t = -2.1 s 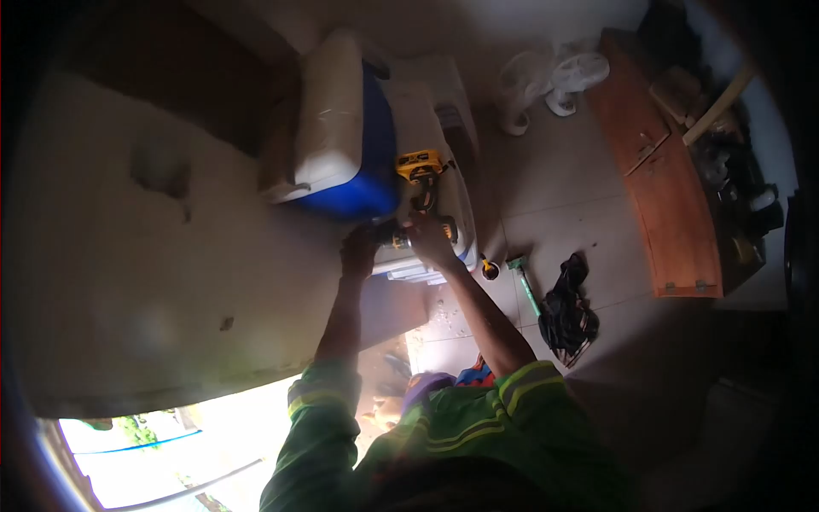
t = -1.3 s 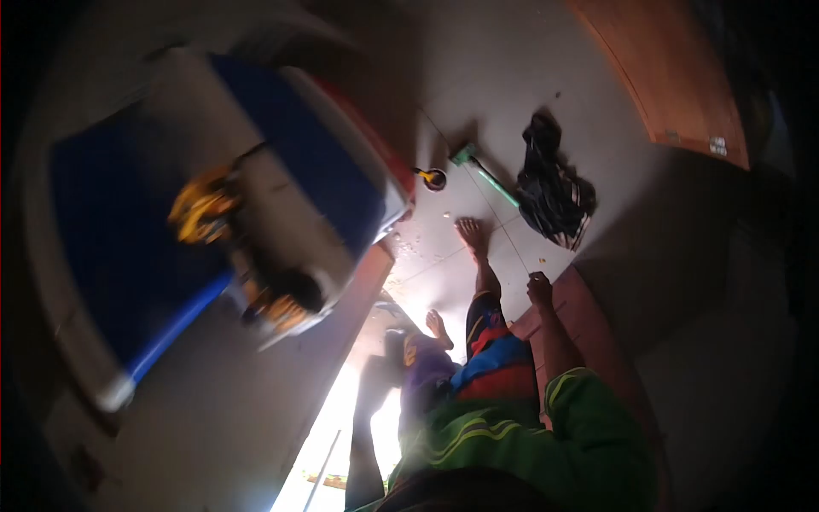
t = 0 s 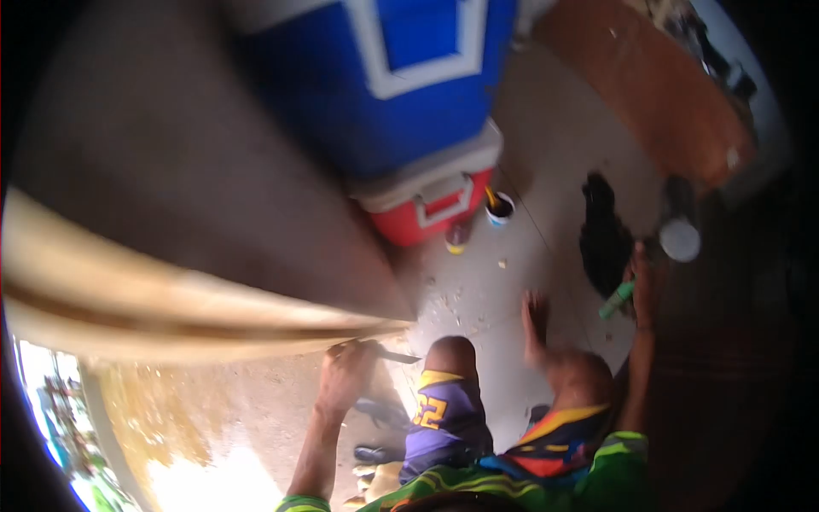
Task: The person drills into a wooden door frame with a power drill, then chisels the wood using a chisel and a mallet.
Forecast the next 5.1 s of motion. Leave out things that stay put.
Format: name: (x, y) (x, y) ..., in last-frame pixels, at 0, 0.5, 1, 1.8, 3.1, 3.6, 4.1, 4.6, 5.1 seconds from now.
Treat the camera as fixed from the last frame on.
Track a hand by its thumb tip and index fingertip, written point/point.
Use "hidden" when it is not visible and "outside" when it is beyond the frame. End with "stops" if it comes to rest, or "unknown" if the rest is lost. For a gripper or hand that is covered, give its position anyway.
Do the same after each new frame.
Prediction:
rubber mallet with green handle: (668, 237) (536, 279) (481, 341) (624, 320) hidden hidden hidden hidden hidden
flat metal chisel blade: (398, 357) (402, 331) (399, 322) hidden hidden hidden hidden hidden hidden
left hand: (370, 359)/(378, 351) (380, 349)/(384, 332) (381, 345)/(379, 327) unknown
right hand: (636, 244)/(635, 256) (516, 314)/(522, 313) (475, 374)/(477, 373) (606, 429)/(619, 379) unknown

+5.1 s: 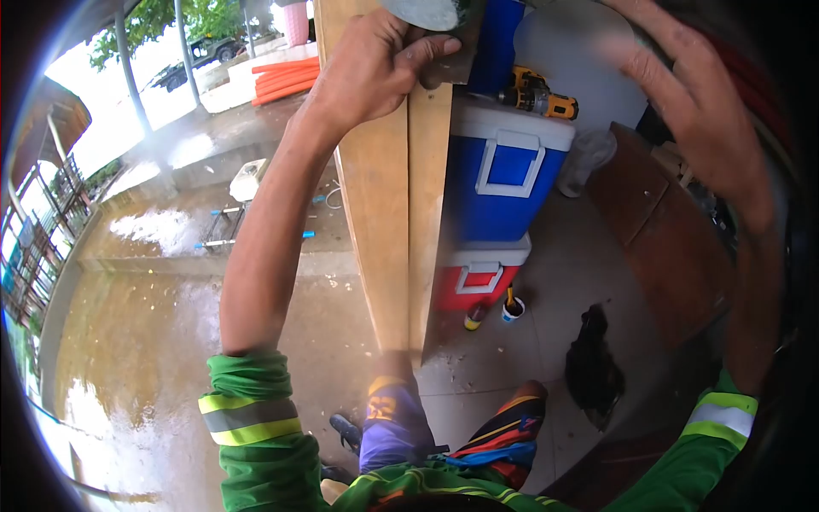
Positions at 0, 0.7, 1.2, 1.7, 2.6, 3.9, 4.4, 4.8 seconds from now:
rubber mallet with green handle: (435, 12) (686, 72) (730, 173) (712, 175) (704, 159) (614, 40) (609, 41) (687, 105)
left hand: (439, 49)/(421, 51) (447, 35)/(449, 23) (441, 38)/(440, 38) (442, 37)/(439, 39) (451, 36)/(452, 36) (457, 31)/(447, 34) (468, 36)/(461, 33) (467, 34)/(465, 29)
right hand: (638, 53)/outside (662, 11)/outside (613, 16)/outside (608, 22)/outside (605, 3)/outside (628, 60)/outside (632, 54)/outside (654, 67)/outside

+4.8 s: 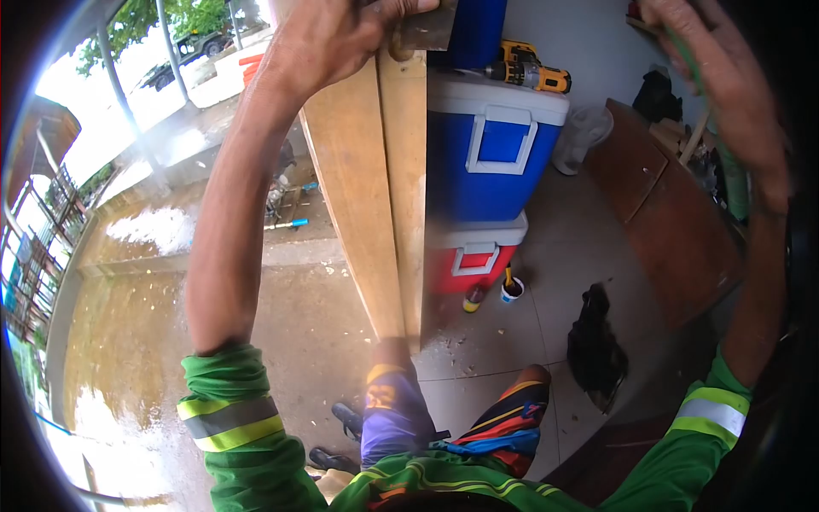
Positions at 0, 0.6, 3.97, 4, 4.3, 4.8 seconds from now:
rubber mallet with green handle: (691, 64) (723, 191) (693, 113) (688, 98) (701, 113) (706, 130)
left hand: outside (429, 14)/(421, 8) (427, 10)/(422, 5) (425, 10)/(420, 6) (421, 10)/(420, 8) (418, 10)/(415, 12)
right hand: (650, 20)/outside (627, 22)/outside outside outside outside outside

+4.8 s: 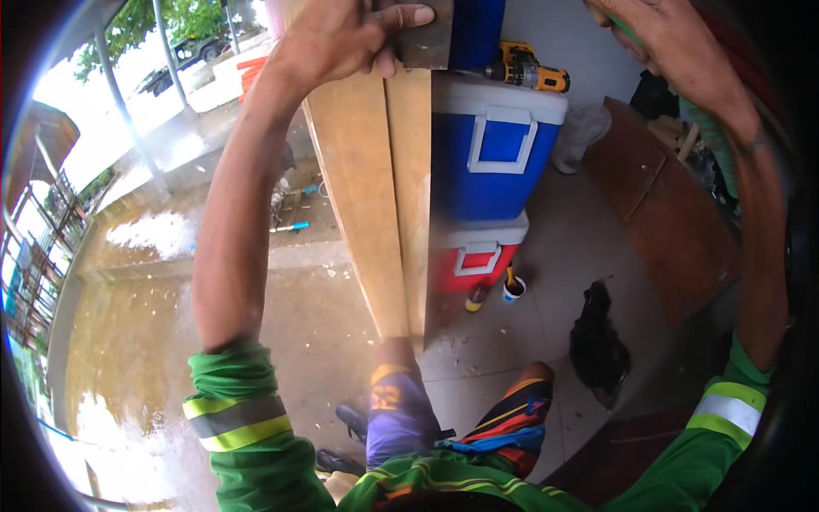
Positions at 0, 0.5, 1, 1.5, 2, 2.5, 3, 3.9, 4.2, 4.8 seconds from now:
rubber mallet with green handle: (704, 125) (637, 73) (530, 315) (529, 304) (576, 299) (566, 298) (558, 289) (679, 29) outside outside
flat metal chisel blade: (425, 37) (425, 51) (463, 356) (472, 326) outside outside outside outside stops
left hand: (423, 12)/(419, 14) (432, 30)/(427, 31) (464, 355)/(456, 346) (468, 334)/(476, 308) outside outside outside outside (432, 1)/outside (412, 8)/(418, 1)
right hand: outside (597, 18)/outside (490, 362)/(501, 332) (489, 350)/(492, 341) (547, 345)/(558, 318) (546, 343)/(560, 309) (542, 337)/(551, 312) (694, 165)/(745, 84) unknown

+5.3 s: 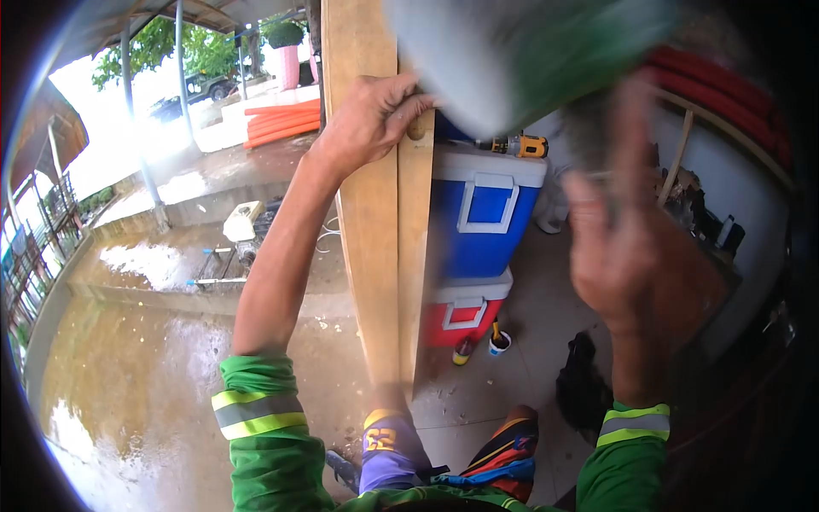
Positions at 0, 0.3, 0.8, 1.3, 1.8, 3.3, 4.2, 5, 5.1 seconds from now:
rubber mallet with green handle: (544, 70) (615, 78) (589, 121) (568, 132) (564, 139) (626, 159) (599, 89) (595, 71) (546, 53)
flat metal chisel blade: (443, 88) (445, 90) (399, 55) (415, 83) (424, 84) (435, 78) (437, 82) (447, 80) (446, 85)
left hand: (433, 101)/(443, 90) (430, 98)/(449, 87) (410, 64)/(421, 60) (427, 92)/(433, 83) (429, 95)/(438, 86) (428, 95)/(425, 84) (427, 99)/(430, 87) stops
right hand: (563, 157)/(566, 76) (601, 185)/(630, 95) (614, 216)/(625, 141) (595, 230)/(602, 157) (593, 225)/(598, 156) (594, 235)/(607, 186) (598, 182)/(621, 102) (615, 170)/(617, 115) (585, 148)/(597, 81)

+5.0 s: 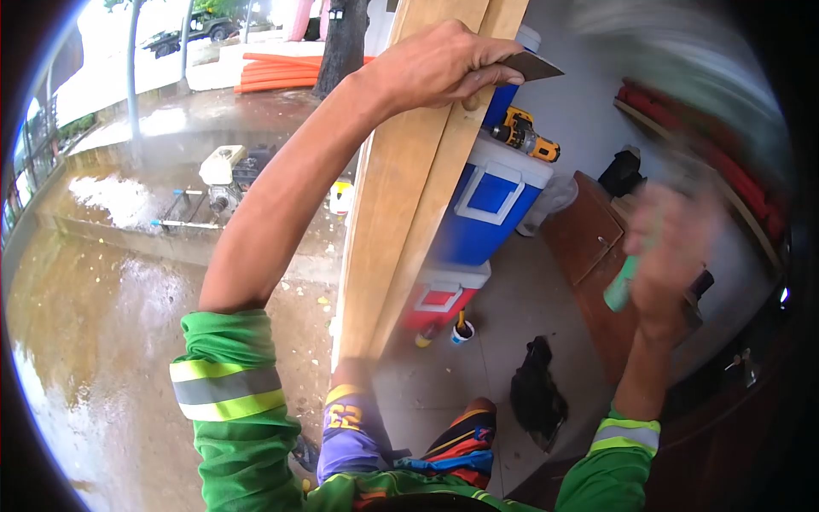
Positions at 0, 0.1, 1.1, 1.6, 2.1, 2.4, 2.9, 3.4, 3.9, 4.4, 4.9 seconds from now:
rubber mallet with green handle: (678, 115) (647, 84) (698, 215) (642, 232) (643, 226) (632, 222) (594, 191) (649, 194) (639, 335) (610, 207) (650, 259)
flat metal chisel blade: (531, 65) (530, 69) (513, 56) (494, 103) (499, 109) (504, 115) (500, 123) (515, 131) (513, 135) (501, 146) (483, 111)
left hand: (503, 74)/(510, 66) (503, 73)/(509, 66) (509, 68)/(500, 67) (479, 114)/(490, 108) (480, 119)/(492, 112) (481, 123)/(497, 116) (487, 129)/(503, 117) (491, 141)/(495, 130) (489, 134)/(487, 126) (478, 140)/(493, 131) (503, 98)/(506, 92)
right hand: (675, 198)/(680, 154) (660, 172)/(673, 123) (683, 277)/(695, 238) (626, 297)/(644, 253) (619, 290)/(641, 246) (614, 283)/(635, 240) (586, 261)/(606, 220) (627, 270)/(651, 237) (621, 331)/(635, 295) (575, 270)/(616, 233) (614, 316)/(657, 279)

